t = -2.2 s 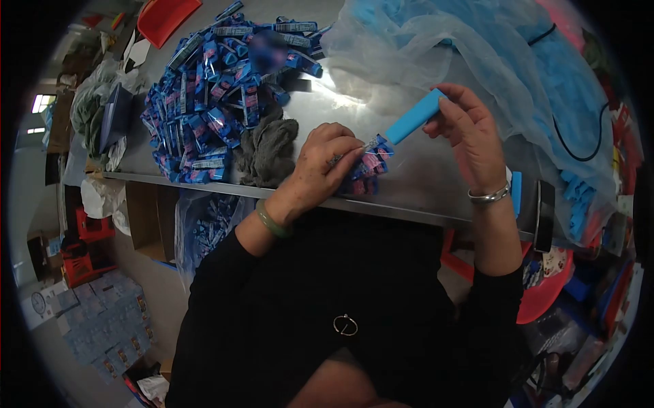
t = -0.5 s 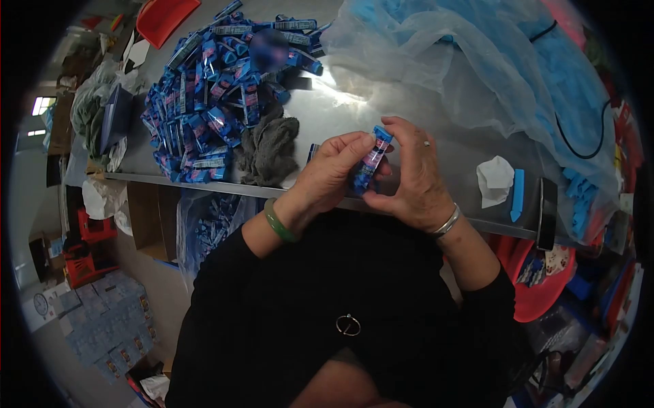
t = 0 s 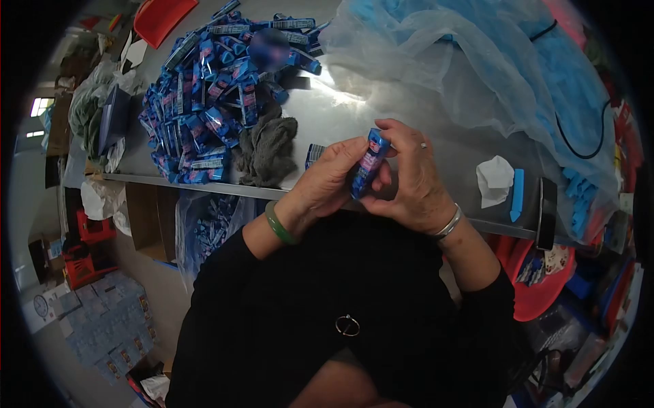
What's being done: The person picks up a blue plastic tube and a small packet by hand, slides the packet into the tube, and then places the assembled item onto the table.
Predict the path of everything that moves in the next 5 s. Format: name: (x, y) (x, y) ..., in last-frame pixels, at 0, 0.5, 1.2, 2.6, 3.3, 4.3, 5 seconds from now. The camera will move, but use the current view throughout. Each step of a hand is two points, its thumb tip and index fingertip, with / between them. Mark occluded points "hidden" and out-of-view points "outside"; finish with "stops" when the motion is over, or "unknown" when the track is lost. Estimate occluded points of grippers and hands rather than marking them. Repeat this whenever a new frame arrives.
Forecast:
blue plastic tube: hidden hidden hidden (447, 119) (436, 121) (408, 132) (379, 165)
blue and pink printed sleeve packet: hidden hidden hidden (365, 153) (362, 147) (374, 161) (378, 167)
left hand: (362, 135)/(389, 151) (358, 136)/(390, 154) (167, 38)/(159, 31) (357, 152)/(356, 152) (360, 148)/(362, 149) (375, 162)/(383, 166) (375, 152)/(396, 156)
right hand: (370, 195)/(380, 133) (367, 191)/(379, 135) (495, 62)/(496, 49) (470, 124)/(470, 104) (463, 118)/(459, 106) (432, 115)/(422, 104) (372, 196)/(393, 128)

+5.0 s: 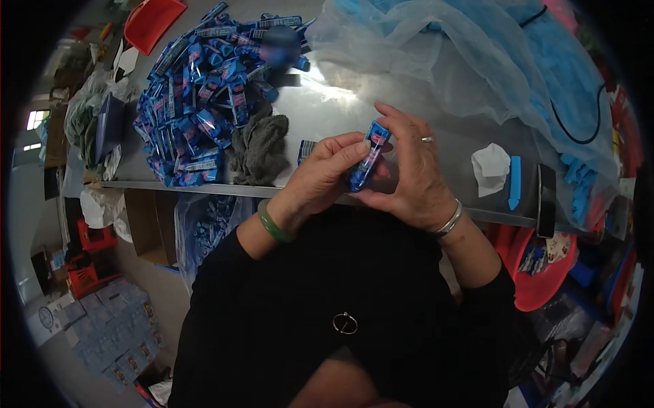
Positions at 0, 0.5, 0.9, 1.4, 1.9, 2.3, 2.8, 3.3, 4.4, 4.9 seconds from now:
blue plastic tube: hidden hidden hidden hidden hidden hidden hidden (443, 77) (411, 135) (394, 126)
left hand: (364, 143)/(386, 147) (359, 139)/(390, 145) (351, 136)/(384, 143) (213, 60)/(218, 48) (264, 103)/(256, 85) (439, 172)/(459, 155) (434, 185)/(449, 165) (263, 164)/(260, 141) (335, 158)/(331, 155) (336, 158)/(338, 150)
right hand: (364, 189)/(380, 118) (362, 190)/(379, 119) (358, 185)/(364, 120) (389, 134)/(403, 71) (474, 31)/(480, 26) (458, 29)/(466, 18) (463, 50)/(466, 28) (439, 83)/(433, 71) (431, 138)/(428, 122) (430, 107)/(414, 100)

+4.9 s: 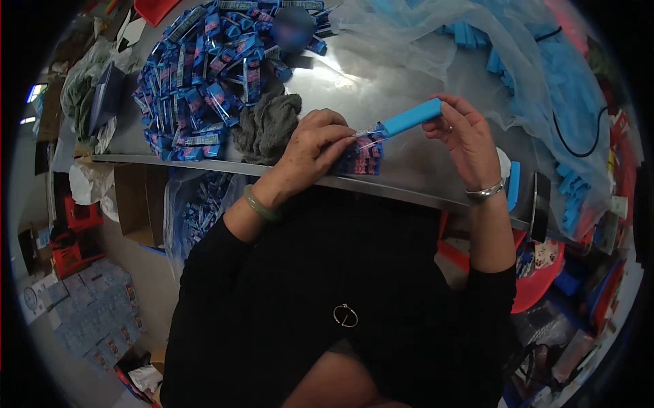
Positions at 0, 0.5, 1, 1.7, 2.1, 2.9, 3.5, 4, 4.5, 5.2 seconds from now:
blue plastic tube: (411, 118) (379, 124) (370, 131) outside hidden hidden hidden hidden hidden hidden
blue and pink printed sleeve packet: (360, 139) (370, 133) (369, 133) outside hidden hidden hidden hidden hidden hidden
blue plastic tube: hidden hidden hidden hidden hidden (438, 90) (405, 126) (377, 139) (387, 131) (369, 143)
blue and pink printed sleeve packet: hidden hidden hidden hidden hidden (363, 135) (367, 146) (367, 156) (375, 147) (368, 146)
left hand: (350, 143)/(353, 135) (368, 143)/(376, 140) (366, 137)/(376, 134) outside (356, 138)/(350, 123) (357, 137)/(356, 132) (369, 153)/(373, 139) (368, 146)/(380, 145) (376, 147)/(387, 145) (366, 130)/(386, 132)
right hand: (448, 105)/(432, 96) (401, 117)/(402, 97) (366, 164)/(387, 93) (463, 41)/(468, 35) (451, 39)/(467, 33) (462, 97)/(460, 81) (414, 124)/(413, 112) (422, 113)/(408, 88) (404, 122)/(403, 103) (363, 178)/(384, 108)

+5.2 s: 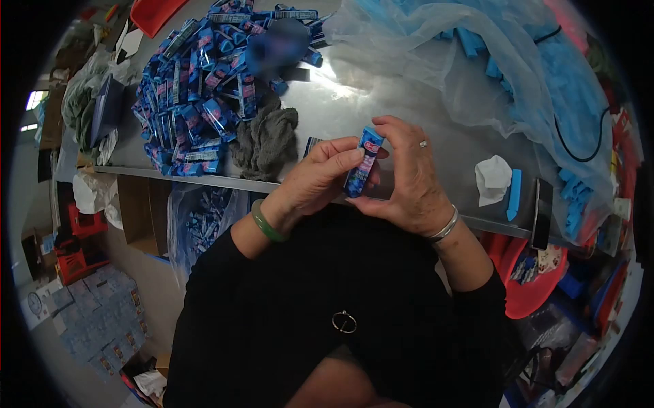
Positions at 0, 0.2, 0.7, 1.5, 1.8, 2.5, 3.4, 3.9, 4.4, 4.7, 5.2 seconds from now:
blue plastic tube: (364, 161) (363, 161) (323, 95) hidden hidden hidden hidden hidden hidden hidden hidden
blue and pink printed sleeve packet: (363, 164) (362, 163) (323, 96) hidden hidden hidden hidden hidden hidden hidden hidden
blue plastic tube: hidden hidden hidden (473, 57) (438, 104) (400, 129) (368, 141) hidden hidden hidden hidden
blue and pink printed sleeve packet: hidden hidden hidden hidden (354, 160) (365, 156) (367, 143) hidden hidden hidden hidden
blue plastic tube: hidden hidden hidden hidden hidden hidden hidden hidden hidden (449, 52) (455, 94)
left hand: (360, 148)/(382, 148) (358, 145)/(385, 150) (317, 93)/(334, 86) (350, 167)/(349, 155) (349, 161)/(347, 157) (360, 160)/(366, 154) (365, 138)/(377, 138) (186, 2)/outside (351, 166)/(350, 149) (350, 166)/(346, 152) (345, 151)/(346, 149)
right hand: (360, 195)/(378, 125) (359, 196)/(375, 127) (388, 136)/(407, 80) (475, 60)/(482, 57) (464, 103)/(464, 88) (420, 117)/(412, 107) (362, 176)/(390, 103) (447, 36)/(456, 32) (436, 31)/(448, 23) (456, 52)/(458, 47) (470, 105)/(470, 88)

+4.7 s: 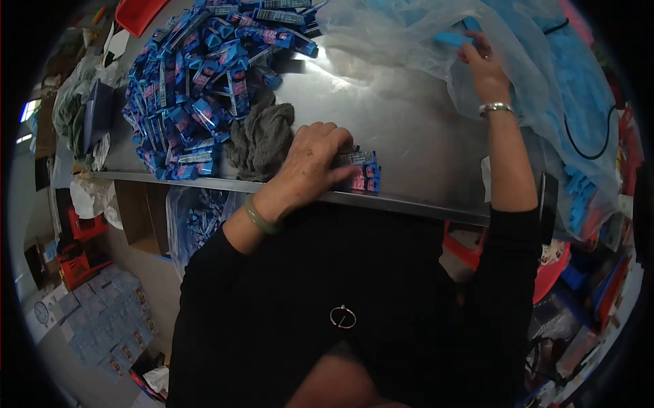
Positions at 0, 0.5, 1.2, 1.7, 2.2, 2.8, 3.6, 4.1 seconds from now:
blue plastic tube: (454, 40) (463, 88) (423, 119) (391, 139) (377, 150) (316, 78) hidden hidden
blue and pink printed sleeve packet: hidden (353, 152) (366, 156) (375, 153) (376, 152) (316, 79) hidden hidden
left hand: (351, 164)/(347, 149) (345, 149)/(346, 146) (357, 160)/(362, 157) (377, 157)/(383, 152) (373, 147)/(386, 150) (317, 80)/(323, 74) (351, 149)/(346, 138) (352, 145)/(351, 142)
right hand: (462, 41)/(463, 34) (480, 101)/(479, 82) (465, 100)/(446, 90) (414, 124)/(413, 108) (366, 186)/(394, 112) (391, 112)/(411, 54) (443, 27)/(444, 21) (450, 62)/(446, 44)

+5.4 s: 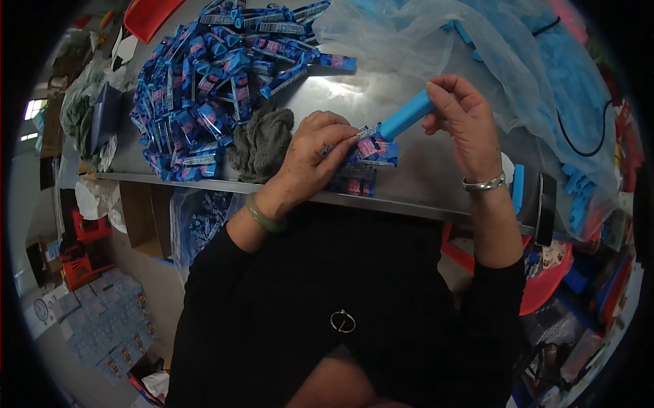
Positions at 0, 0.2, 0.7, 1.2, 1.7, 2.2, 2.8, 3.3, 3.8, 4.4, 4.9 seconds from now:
blue plastic tube: (408, 114) (405, 117) (388, 114) (367, 140) (365, 142) (203, 9) hidden hidden hidden hidden hidden
blue and pink printed sleeve packet: (354, 141) (352, 143) (360, 134) (366, 142) (365, 143) (203, 9) hidden hidden hidden hidden hidden
blue plastic tube: hidden hidden hidden hidden hidden hidden hidden (453, 79) (439, 115) (417, 121) (378, 141)
blue and pink printed sleeve packet: (370, 152) (370, 152) (370, 152) (370, 152) (370, 152) (370, 152) (376, 143) (380, 150) stops
left hand: (353, 143)/(357, 136) (354, 138)/(360, 131) (361, 134)/(367, 125) (365, 124)/(380, 125) (359, 119)/(382, 131) (206, 21)/(198, 9) (365, 149)/(362, 133) (372, 151)/(368, 142) (363, 140)/(364, 139) (363, 147)/(368, 141) (375, 144)/(382, 136)
right hand: (433, 86)/(425, 85) (428, 85)/(424, 84) (415, 97)/(404, 89) (364, 176)/(384, 107) (360, 179)/(377, 105) (445, 41)/(447, 32) (448, 28)/(455, 23) (468, 90)/(468, 75) (466, 114)/(463, 98) (439, 108)/(434, 96) (373, 184)/(393, 111)

